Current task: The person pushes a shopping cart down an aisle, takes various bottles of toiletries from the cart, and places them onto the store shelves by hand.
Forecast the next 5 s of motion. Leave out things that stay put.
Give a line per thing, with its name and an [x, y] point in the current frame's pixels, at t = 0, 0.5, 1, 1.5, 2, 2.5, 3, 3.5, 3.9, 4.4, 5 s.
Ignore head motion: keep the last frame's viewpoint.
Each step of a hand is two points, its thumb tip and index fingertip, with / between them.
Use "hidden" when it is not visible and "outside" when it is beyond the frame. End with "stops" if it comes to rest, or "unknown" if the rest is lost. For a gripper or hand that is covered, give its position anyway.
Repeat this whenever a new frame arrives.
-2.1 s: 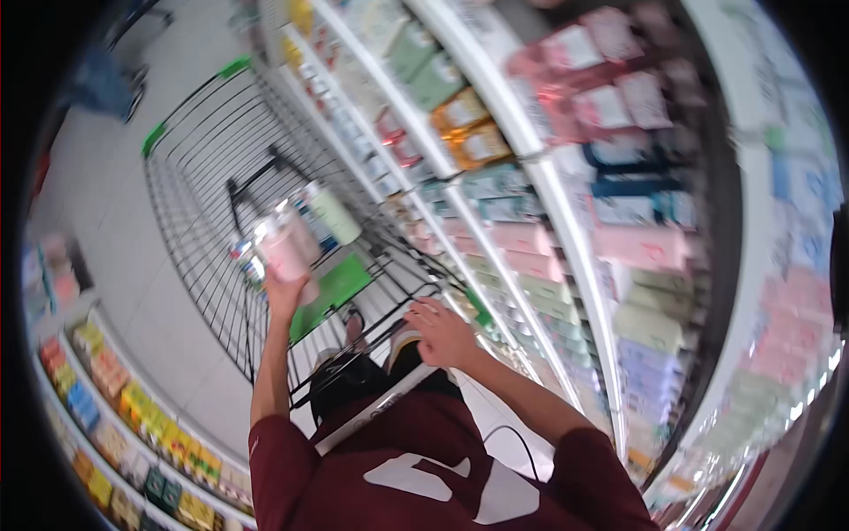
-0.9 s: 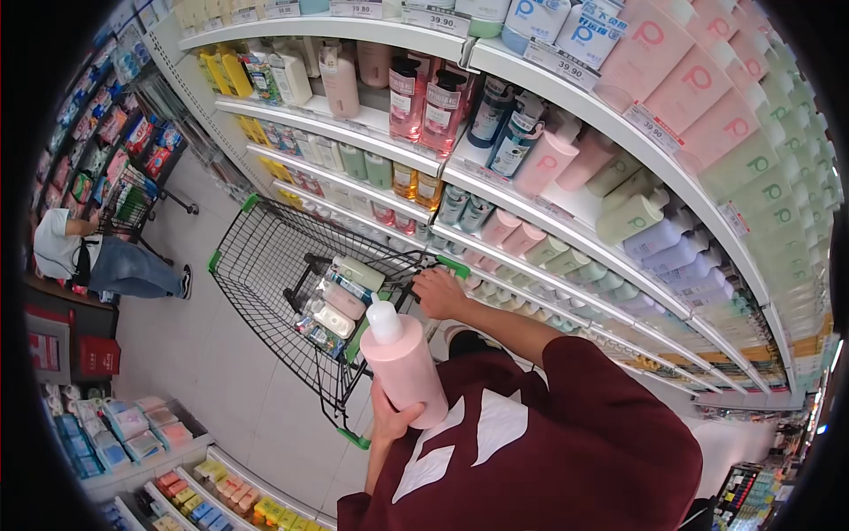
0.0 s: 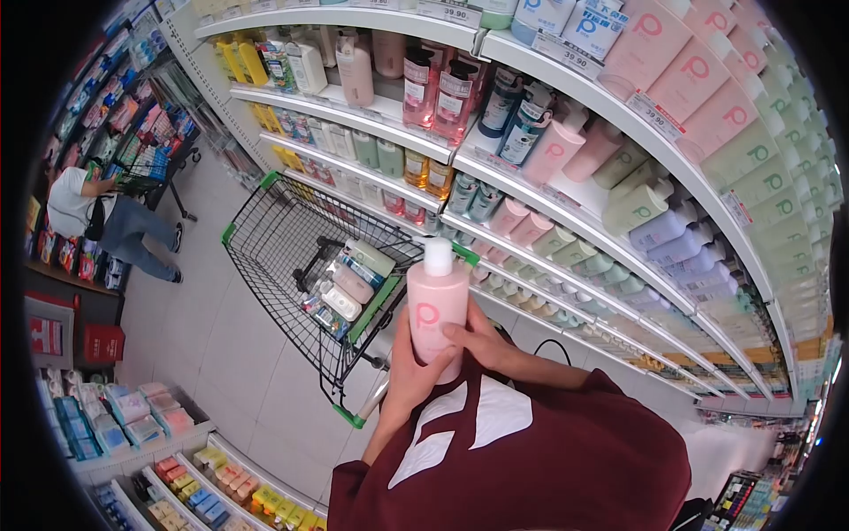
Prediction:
pink Pote pump bottle: [438, 313] [454, 320] [449, 328] [451, 332] [460, 325] [452, 323] [459, 324] [518, 312] [552, 283] [581, 254] [594, 252]
left hand: [453, 349]/[419, 303] [443, 363]/[421, 311] [438, 371]/[416, 319] [440, 372]/[417, 322] [446, 363]/[424, 317] [461, 353]/[433, 311] [448, 350]/[455, 324] [465, 317]/[532, 313] [508, 289]/[571, 288] [542, 262]/[595, 264] [553, 258]/[603, 264]
right hand: [442, 332]/[442, 281] [484, 297]/[437, 299] [473, 304]/[434, 306] [480, 300]/[432, 310] [482, 296]/[440, 303] [476, 332]/[464, 288] [483, 340]/[482, 289] [539, 308]/[499, 281] [573, 268]/[527, 260] [599, 239]/[557, 234] [614, 237]/[572, 233]

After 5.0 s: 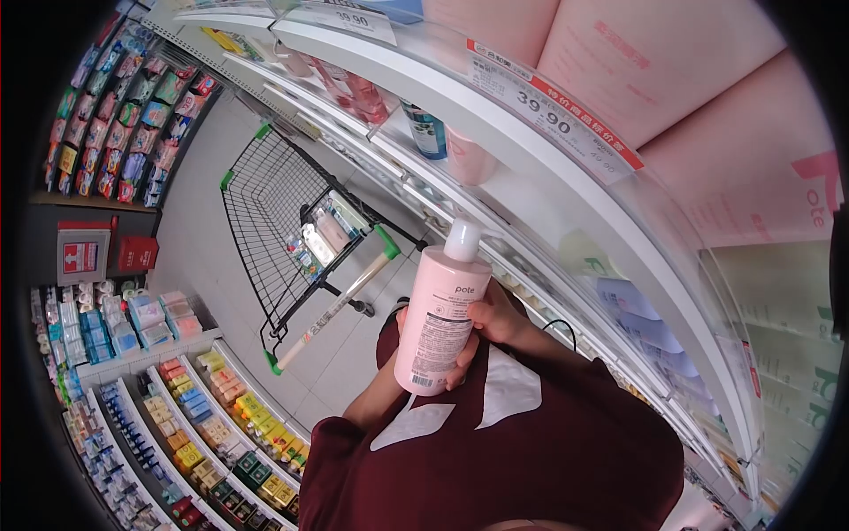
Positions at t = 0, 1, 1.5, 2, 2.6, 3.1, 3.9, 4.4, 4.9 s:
pink Pote pump bottle: [440, 316] [496, 290] [512, 244] [524, 198] [517, 182] [520, 181] [512, 173] stops
black shopping cart with green trim: [302, 232] [302, 232] [302, 232] [302, 232] [302, 232] [302, 232] [313, 231] [318, 251] [340, 274]
left hand: [396, 301]/[475, 327] [494, 304]/[464, 254] [503, 272]/[486, 208] [504, 272]/[498, 204] [511, 264]/[503, 193] [505, 263]/[500, 196] [310, 300]/[301, 296] [321, 331]/[309, 320] [333, 340]/[333, 335]
right hand: [469, 310]/[437, 274] [471, 335]/[520, 245] [489, 291]/[546, 236] [505, 227]/[549, 177] [514, 206]/[551, 168] [515, 210]/[552, 172] [403, 292]/[397, 280] [365, 308]/[356, 285] [384, 344]/[380, 328]

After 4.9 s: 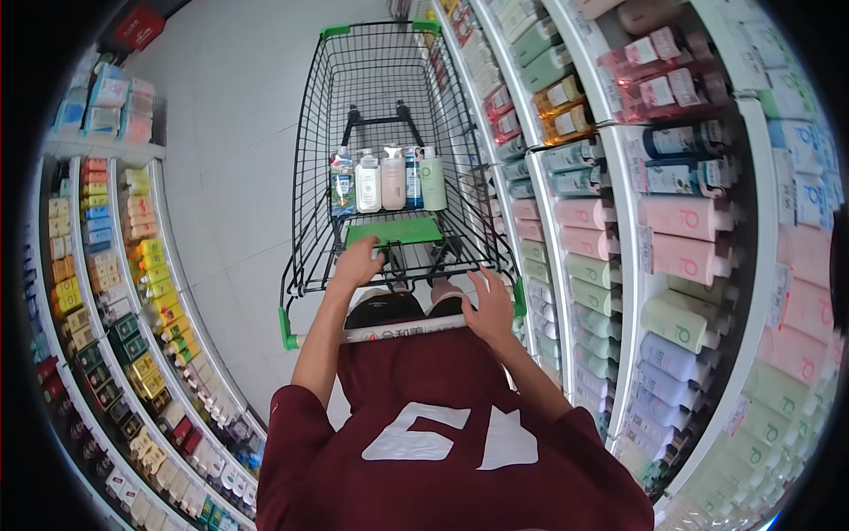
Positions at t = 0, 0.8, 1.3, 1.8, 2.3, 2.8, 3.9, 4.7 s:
pale green Pote pump bottle: [432, 182] [432, 182] [432, 182] [432, 182] [432, 182] [432, 182] [416, 194] [417, 196]
black shopping cart with green trim: [390, 179] [386, 207] [393, 215] stops
left hand: [379, 254]/[374, 247] [398, 261]/[389, 254] [398, 253]/[386, 258] [395, 250]/[385, 262] stops
right hand: [466, 297]/[471, 278] [413, 270]/[420, 260] [406, 257]/[413, 250] [403, 250]/[413, 259] [403, 248]/[412, 253] [410, 233]/[413, 232] [417, 197]/[428, 170] [418, 205]/[430, 189]

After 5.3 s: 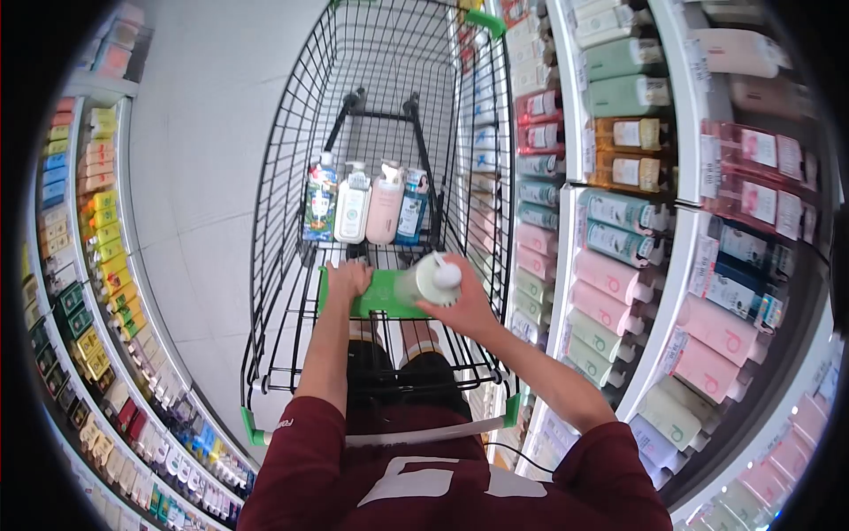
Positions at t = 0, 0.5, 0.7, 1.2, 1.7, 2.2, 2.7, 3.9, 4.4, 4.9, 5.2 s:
pale green Pote pump bottle: [428, 281] [522, 382] [552, 426] [547, 464] [521, 476] [482, 510] [466, 507] [465, 498] [468, 502] [472, 505] [477, 512]
black shopping cart with green trim: [378, 219] [381, 187] [382, 175] [389, 167] [396, 164] stops
left hand: [371, 269]/[361, 271] [364, 280]/[358, 273] [362, 280]/[357, 268] [355, 277]/[353, 259] [474, 522]/[502, 445] outside/[489, 491] outside/[473, 488] outside/[473, 489] outside/[477, 491] outside/[481, 493] outside/[481, 493]
right hand: [420, 303]/[441, 259] [524, 426]/[592, 370] [558, 476]/[631, 416] [605, 522]/[636, 429] outside/[627, 449] outside/[611, 483] outside/[585, 485] outside/[580, 477] outside/[582, 478] outside/[592, 483] outside/[612, 479]

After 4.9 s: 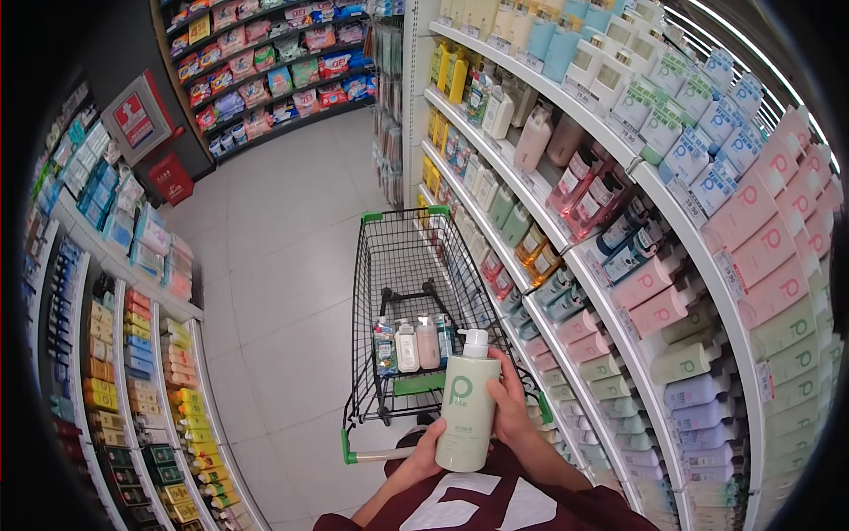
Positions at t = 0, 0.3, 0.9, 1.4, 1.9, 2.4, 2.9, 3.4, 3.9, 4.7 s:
pale green Pote pump bottle: [468, 409] [468, 406] [505, 386] [495, 384] [543, 395] [641, 393] [654, 366] [655, 353] [669, 344] [667, 338]
left hand: [439, 418]/[481, 416] [448, 424]/[471, 402] [468, 441]/[477, 408] [498, 426]/[478, 376] [557, 431]/[536, 381] [639, 403]/[652, 355] [665, 371]/[665, 337] [662, 368]/[665, 335] [661, 362]/[671, 333] [550, 370]/[552, 361]
right hand: [487, 381]/[487, 350] [489, 389]/[496, 346] [540, 378]/[490, 362] [547, 402]/[534, 356] [587, 401]/[600, 346] [666, 389]/[698, 366] [673, 368]/[699, 353] [693, 356]/[701, 346] [691, 343]/[692, 334] [694, 337]/[692, 329]

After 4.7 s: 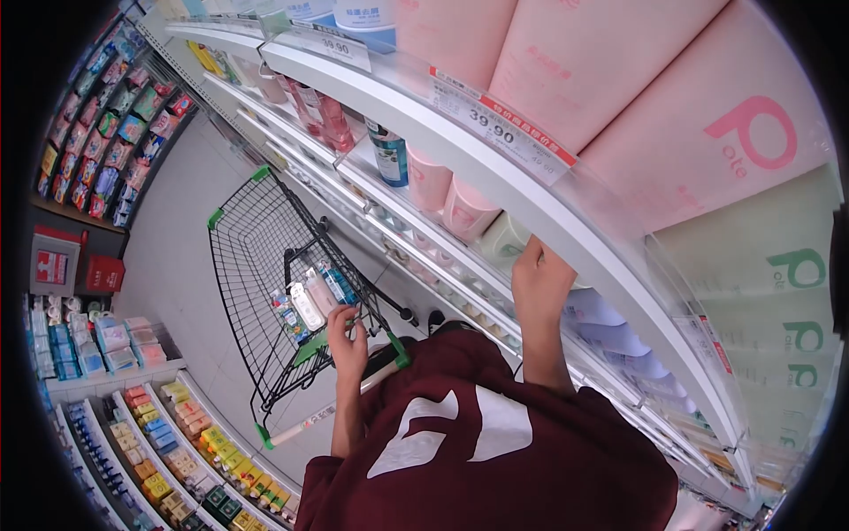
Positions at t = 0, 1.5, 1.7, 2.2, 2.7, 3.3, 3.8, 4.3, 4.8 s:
black shopping cart with green trim: [297, 295] [299, 303] [296, 305] [281, 305] [266, 295] [253, 283] stops
left hand: [360, 322]/[357, 312] [289, 404]/[283, 400] [289, 413]/[277, 403] [277, 407]/[267, 396] [257, 388]/[248, 378] [242, 368]/[233, 356] [235, 361]/[228, 349] stops
right hand: [536, 238]/[530, 223] [357, 379]/[348, 350] [353, 383]/[341, 356] [335, 362]/[318, 345] [308, 334]/[292, 319] [290, 311]/[275, 295] [282, 300]/[269, 284] [275, 297]/[264, 283] [263, 260]/[267, 252]

